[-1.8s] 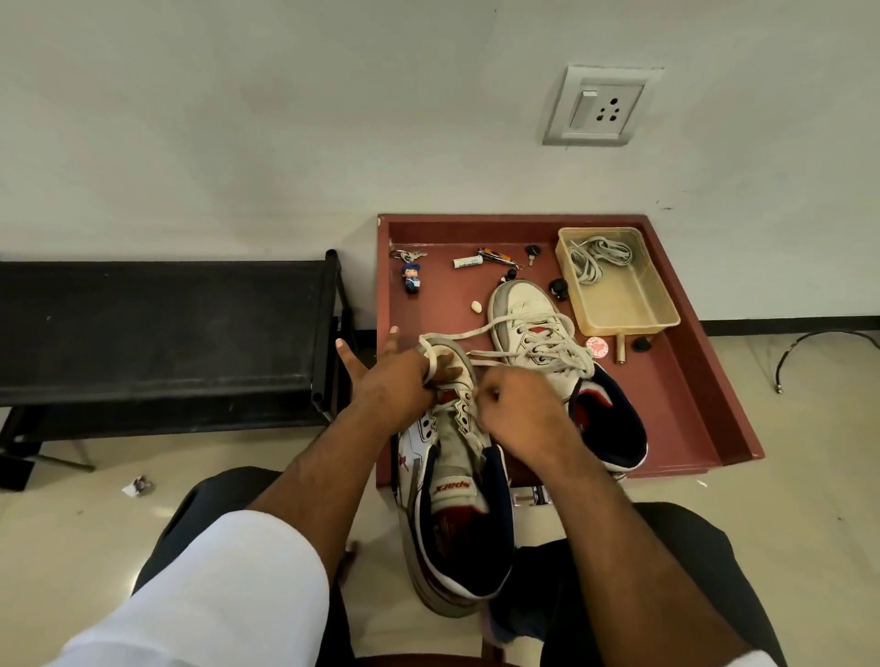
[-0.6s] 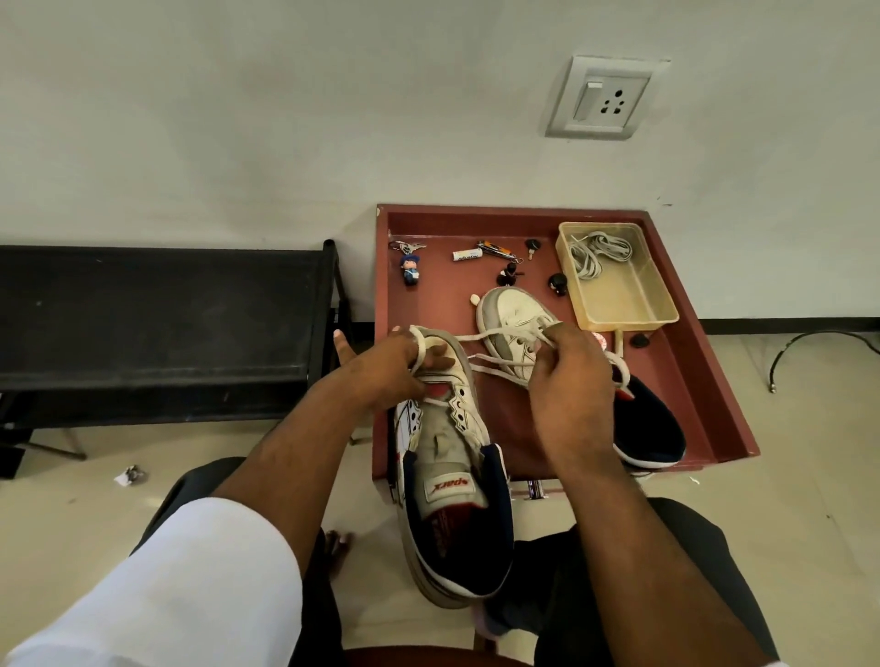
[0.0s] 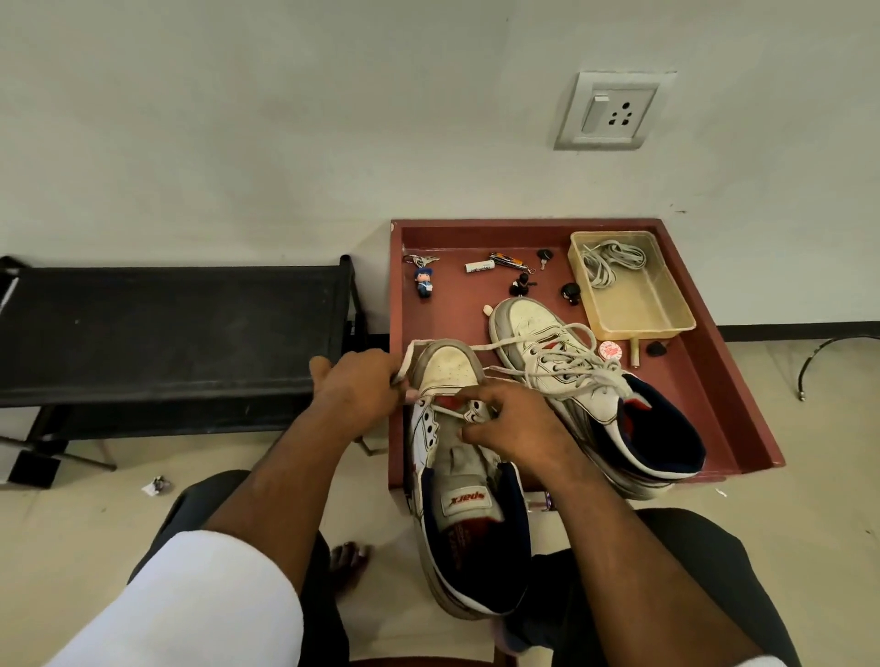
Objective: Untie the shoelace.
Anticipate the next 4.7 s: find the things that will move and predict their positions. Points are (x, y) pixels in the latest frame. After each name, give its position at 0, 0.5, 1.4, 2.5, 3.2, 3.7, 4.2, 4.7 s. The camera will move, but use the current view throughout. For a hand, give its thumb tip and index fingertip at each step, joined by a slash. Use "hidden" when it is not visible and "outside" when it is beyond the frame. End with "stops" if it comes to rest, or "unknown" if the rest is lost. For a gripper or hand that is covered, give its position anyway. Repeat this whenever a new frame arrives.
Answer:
white sneaker with navy lining: (465, 481) (459, 478) (460, 478) (459, 476) (457, 466) stops
off-white shoelace: (440, 385) (409, 395) (442, 382) (369, 374) (389, 369) (417, 362) (397, 358) (379, 358)
left hand: (410, 379)/(401, 388) (335, 393)/(352, 305) (429, 395)/(424, 393) (273, 343)/(273, 331) (351, 347)/(350, 342) (421, 390)/(418, 392) (402, 360)/(396, 316) (349, 355)/(354, 349)
right hand: (459, 433)/(448, 401) (468, 423)/(455, 393) (462, 417)/(452, 390) (471, 409)/(455, 391) (468, 402)/(454, 382) stops

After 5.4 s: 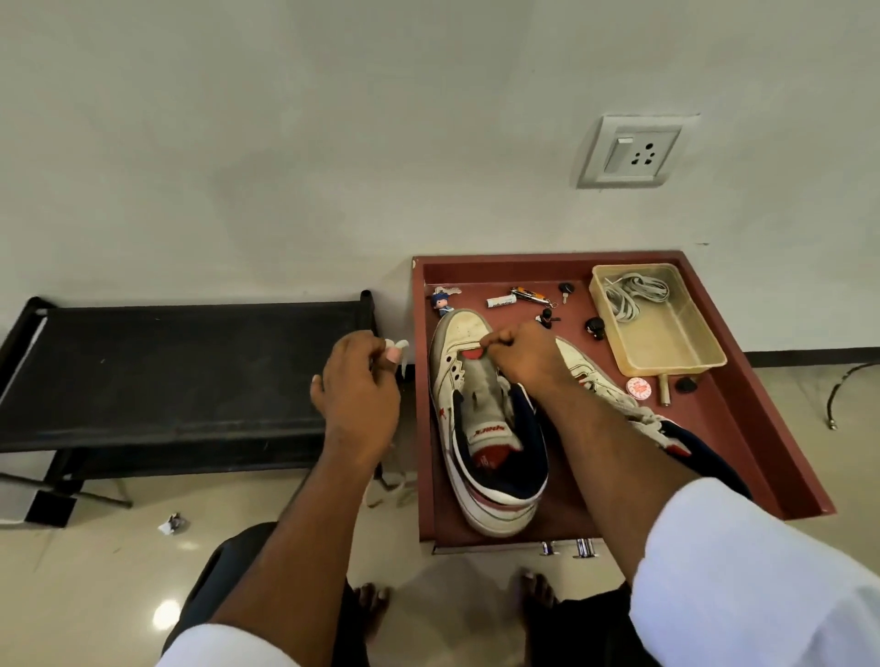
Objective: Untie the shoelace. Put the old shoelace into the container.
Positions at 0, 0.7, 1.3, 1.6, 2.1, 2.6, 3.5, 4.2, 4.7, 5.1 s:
white sneaker with navy lining: (484, 424) (510, 416) stops
white sneaker with navy lining: (635, 419) (635, 419) (635, 419) (635, 419) (635, 419) (631, 441) (580, 438) stops
off-white shoelace: (395, 352) (722, 296) hidden outside (733, 418) (734, 446) stops
off-white shoelace: (616, 399) (616, 399) (616, 399) (616, 399) hidden hidden (576, 392) (575, 402) (578, 401) (591, 402)
left hand: (388, 349)/(390, 345) outside outside outside (734, 394)/(723, 410) (693, 464)/(684, 390) (561, 397)/(570, 396) (570, 386)/(571, 391) (583, 399)/(588, 387) (571, 397)/(560, 398)
right hand: (494, 348)/(480, 346) (683, 301)/(658, 302) unknown

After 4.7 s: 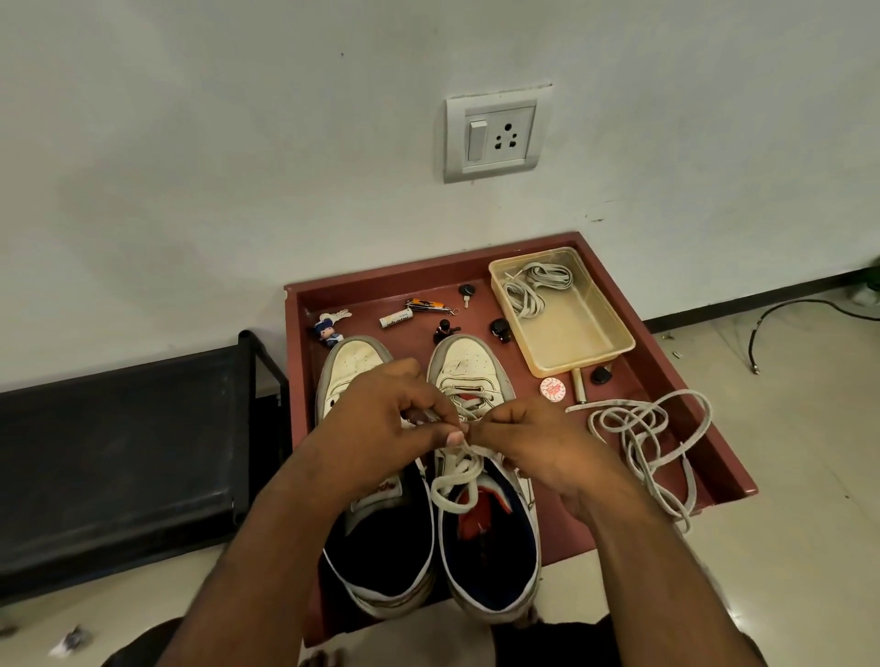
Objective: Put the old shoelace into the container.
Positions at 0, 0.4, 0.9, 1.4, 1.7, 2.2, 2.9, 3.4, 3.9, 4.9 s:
off-white shoelace: (462, 440) (477, 437) (474, 440) (476, 438) (472, 441) (476, 426) (468, 435) (482, 436) (487, 434) (469, 429)
left hand: (464, 438)/(466, 424) (443, 444)/(430, 448) (368, 338)/(355, 346) (474, 442)/(467, 452) (468, 422)/(470, 454) (467, 427)/(450, 432) (199, 407)/(153, 357) (483, 445)/(497, 428) (509, 458)/(506, 422) (429, 433)/(449, 374)
right hand: (449, 425)/(479, 455) (555, 359)/(555, 359) (572, 365)/(559, 324) (485, 458)/(491, 382) (473, 475)/(465, 406) (490, 433)/(492, 351) (684, 422)/(689, 390) (482, 476)/(486, 434) (526, 459)/(511, 417) (514, 460)/(500, 432)

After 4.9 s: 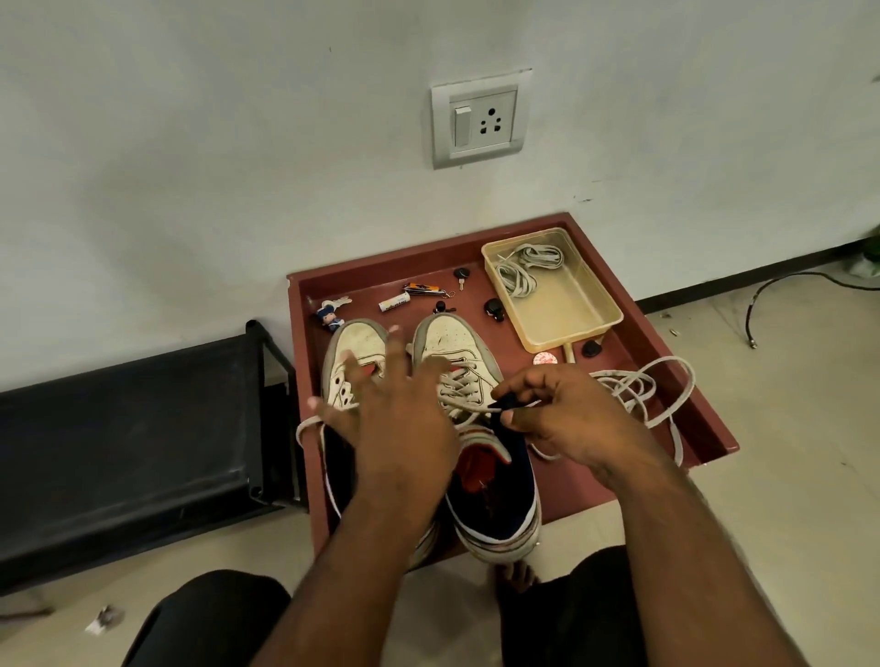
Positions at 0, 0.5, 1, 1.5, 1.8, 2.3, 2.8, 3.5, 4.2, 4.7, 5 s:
off-white shoelace: (462, 396) (445, 394) (462, 392) (458, 395) (465, 393) (473, 400) (482, 399) (484, 398) (475, 401) stops
left hand: (425, 399)/(442, 346) (328, 323)/(335, 304) (449, 381)/(455, 385) (436, 359)/(386, 292) (460, 418)/(435, 416) (455, 409)/(437, 419) (459, 408)/(445, 410) (454, 411)/(436, 414) (452, 409)/(433, 426) (468, 412)/(476, 394) (456, 408)/(468, 393)
right hand: (504, 421)/(490, 397) (506, 423)/(491, 400) (505, 423)/(492, 402) (478, 418)/(486, 404) (513, 408)/(484, 390) (490, 407)/(485, 399) (529, 372)/(534, 373) (600, 330)/(650, 302) (566, 365)/(580, 354) (481, 449)/(476, 420) (508, 435)/(494, 425)

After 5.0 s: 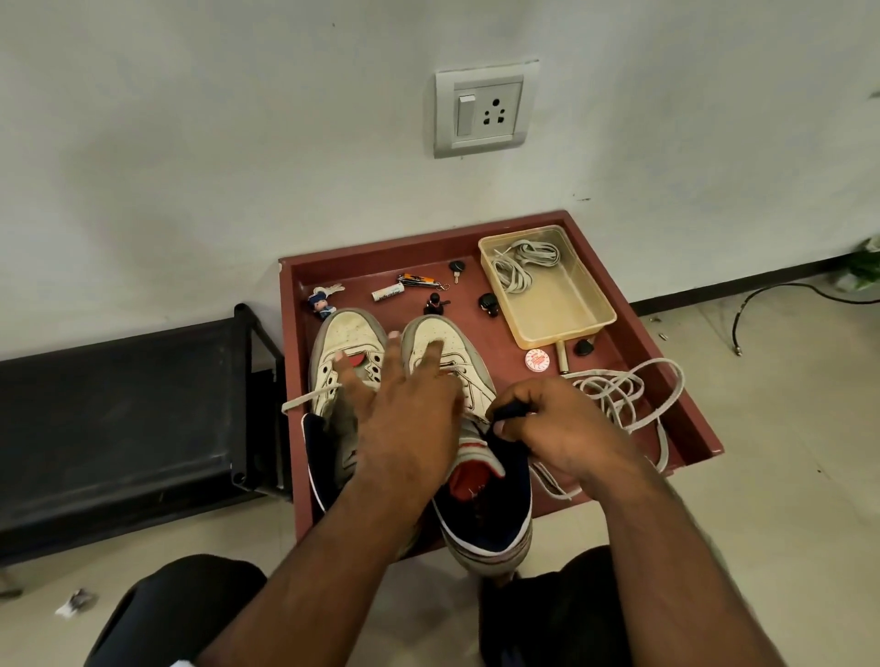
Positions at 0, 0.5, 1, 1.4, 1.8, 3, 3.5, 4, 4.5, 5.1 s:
off-white shoelace: (465, 391) (453, 392) (459, 392) (438, 394) (464, 394) (423, 395) (439, 388) stops
left hand: (448, 400)/(460, 387) (428, 377)/(417, 387) (474, 403)/(460, 396) (369, 348)/(371, 359) (458, 412)/(461, 385) (196, 281)/(142, 275) (443, 425)/(429, 424) (442, 419)/(413, 409) (436, 413)/(411, 416) (431, 416)/(409, 422)
right hand: (499, 430)/(485, 420) (506, 430)/(490, 415) (500, 427)/(476, 412) (502, 427)/(478, 413) (502, 425)/(475, 410) (476, 426)/(471, 419) (448, 412)/(440, 401) (452, 412)/(444, 399) (442, 415)/(440, 406) (433, 426)/(439, 426)

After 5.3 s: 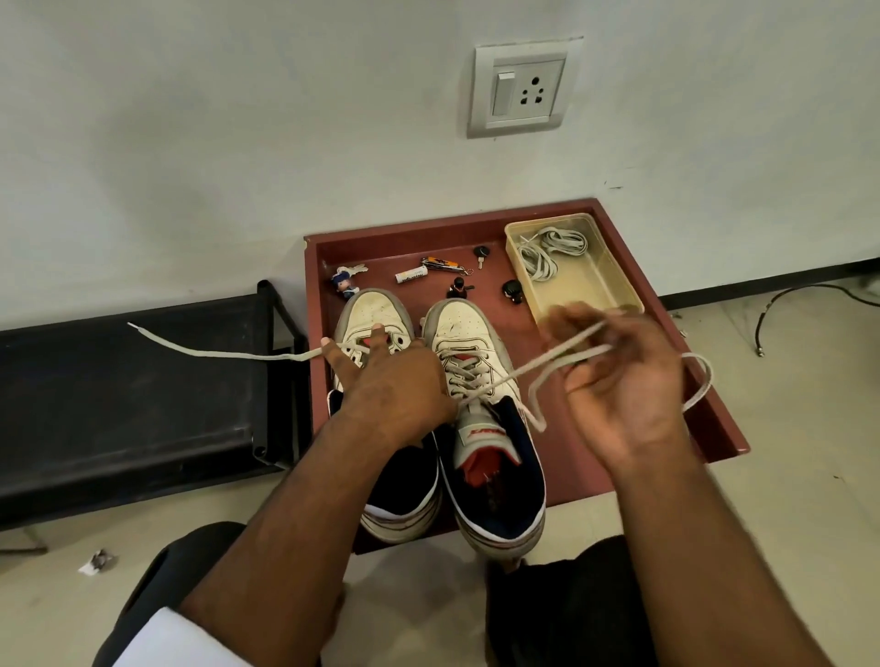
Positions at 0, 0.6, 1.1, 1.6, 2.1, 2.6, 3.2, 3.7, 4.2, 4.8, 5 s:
off-white shoelace: (484, 382) (479, 376) (479, 381) (488, 382) (478, 379) (474, 380) (458, 380) (475, 379) (475, 374) (477, 367) (469, 379)
left hand: (458, 404)/(433, 407) (464, 391)/(464, 379) (442, 392)/(437, 382) (469, 391)/(467, 375) (463, 385)/(464, 381) (458, 375)/(459, 377) (414, 359)/(415, 348) (451, 385)/(459, 378) (459, 389)/(471, 366) (461, 388)/(467, 378) (447, 367)/(451, 371)
right hand: (586, 314)/(602, 332) (493, 385)/(498, 362) (524, 392)/(522, 383) (514, 393)/(484, 369) (505, 389)/(478, 377) (499, 390)/(479, 379) stops

